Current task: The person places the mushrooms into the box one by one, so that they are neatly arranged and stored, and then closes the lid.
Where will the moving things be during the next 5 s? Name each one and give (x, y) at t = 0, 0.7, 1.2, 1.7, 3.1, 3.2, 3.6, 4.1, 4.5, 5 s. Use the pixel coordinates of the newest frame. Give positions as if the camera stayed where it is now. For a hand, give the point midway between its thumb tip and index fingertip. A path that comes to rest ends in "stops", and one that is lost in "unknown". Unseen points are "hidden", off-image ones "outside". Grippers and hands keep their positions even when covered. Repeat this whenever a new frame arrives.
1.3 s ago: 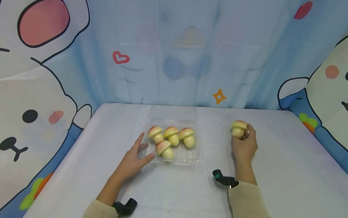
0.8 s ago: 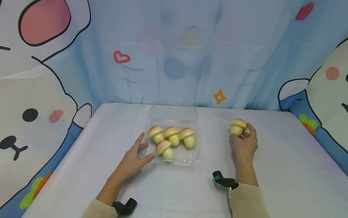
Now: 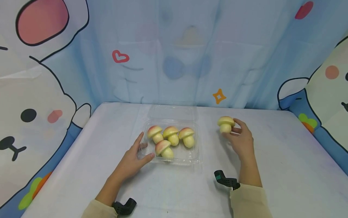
yellow toy mushroom with pink cap: (226, 124) (223, 122) (216, 122) (213, 122) (195, 128) (194, 128) (191, 132) (186, 137) (183, 140) (182, 145)
right hand: (237, 125) (234, 123) (228, 122) (225, 123) (208, 128) (206, 129) (203, 132) (198, 136) (195, 140) (195, 145)

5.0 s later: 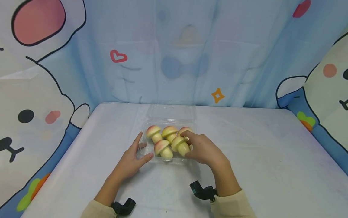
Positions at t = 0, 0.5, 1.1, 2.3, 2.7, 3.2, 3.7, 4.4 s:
right hand: (194, 145) (194, 150) (194, 150) (167, 151) (181, 141) (191, 134) (205, 125) (207, 125)

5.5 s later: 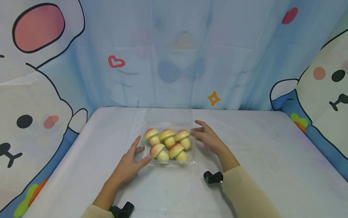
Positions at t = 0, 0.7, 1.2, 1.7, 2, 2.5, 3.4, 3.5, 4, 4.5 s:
right hand: (202, 125) (202, 125) (202, 125) (201, 124) (202, 124) (202, 124) (205, 126) (205, 127) (206, 133) (205, 141)

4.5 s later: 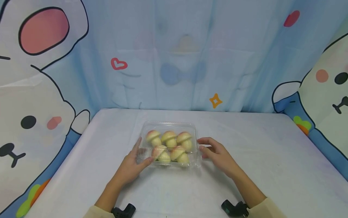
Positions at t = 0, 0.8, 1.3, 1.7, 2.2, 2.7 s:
left hand: (157, 145) (150, 145) stops
right hand: (206, 143) (206, 149) (206, 150) (207, 150) (206, 152) (206, 152)

